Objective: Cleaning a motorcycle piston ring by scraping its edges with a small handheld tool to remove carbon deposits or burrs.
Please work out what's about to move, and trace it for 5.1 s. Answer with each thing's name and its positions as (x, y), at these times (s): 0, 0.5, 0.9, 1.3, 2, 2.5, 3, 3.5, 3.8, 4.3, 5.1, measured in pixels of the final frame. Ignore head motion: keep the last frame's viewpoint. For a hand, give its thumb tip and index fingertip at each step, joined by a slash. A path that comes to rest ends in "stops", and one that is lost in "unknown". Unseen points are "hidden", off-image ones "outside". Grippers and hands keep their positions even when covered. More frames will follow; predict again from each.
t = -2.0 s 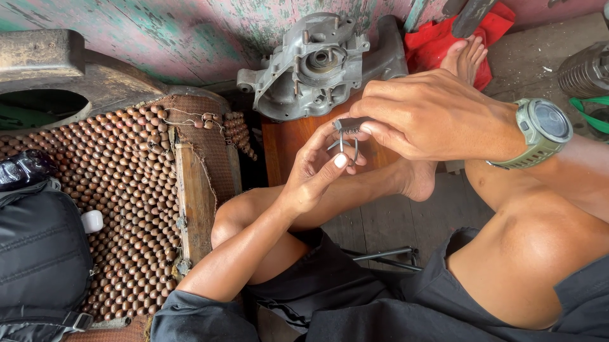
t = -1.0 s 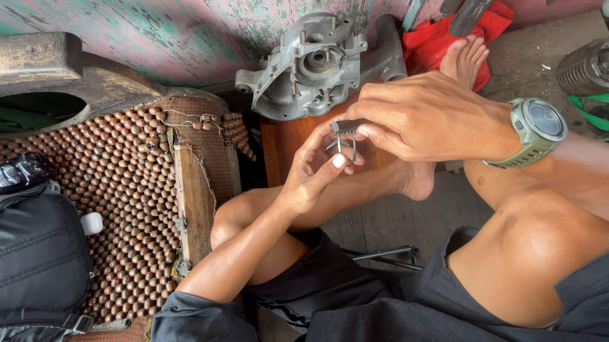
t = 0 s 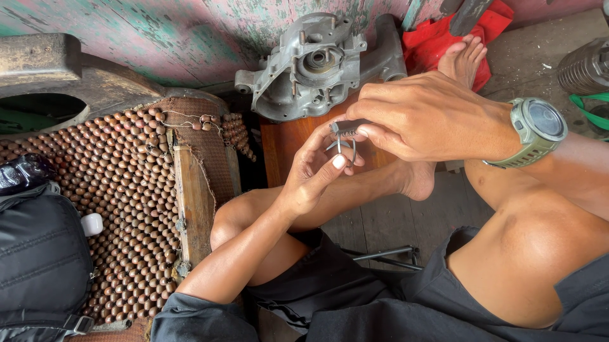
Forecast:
small metal ring part: (344, 148) (344, 148) (344, 147) (344, 146) (347, 147) (360, 164) (373, 179) (368, 180) (368, 179) (352, 152) (351, 153)
small dark wire brush: (347, 126) (348, 124) (349, 124) (349, 123) (351, 125) (367, 137) (387, 154) (379, 150) (380, 149) (360, 123) (360, 130)
left hand: (344, 159)/(351, 123) (343, 159)/(345, 120) (343, 159)/(348, 120) (344, 157)/(347, 119) (345, 160)/(350, 122) (360, 177)/(369, 129) (373, 196)/(378, 143) (369, 197)/(373, 142) (369, 195)/(370, 142) (354, 165)/(363, 126) (352, 166)/(361, 125)
right hand: (360, 129)/(347, 116) (364, 126)/(352, 114) (363, 126)/(352, 114) (364, 125)/(354, 114) (365, 126)/(357, 118) (382, 143)/(367, 126) (404, 163)/(391, 150) (397, 158)/(386, 147) (398, 155)/(387, 147) (375, 124)/(363, 114) (374, 129)/(358, 119)

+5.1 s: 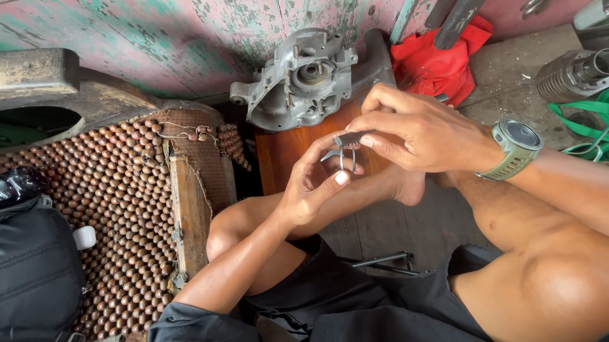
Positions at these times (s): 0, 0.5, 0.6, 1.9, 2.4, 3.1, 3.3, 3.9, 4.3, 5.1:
left hand: (347, 172)/(354, 134) (343, 174)/(342, 138) (345, 175)/(346, 135) (343, 172)/(347, 140) (343, 173)/(347, 137) (343, 174)/(348, 138) (344, 175)/(346, 137) (343, 174)/(347, 138) (343, 175)/(347, 138) (346, 172)/(356, 143)

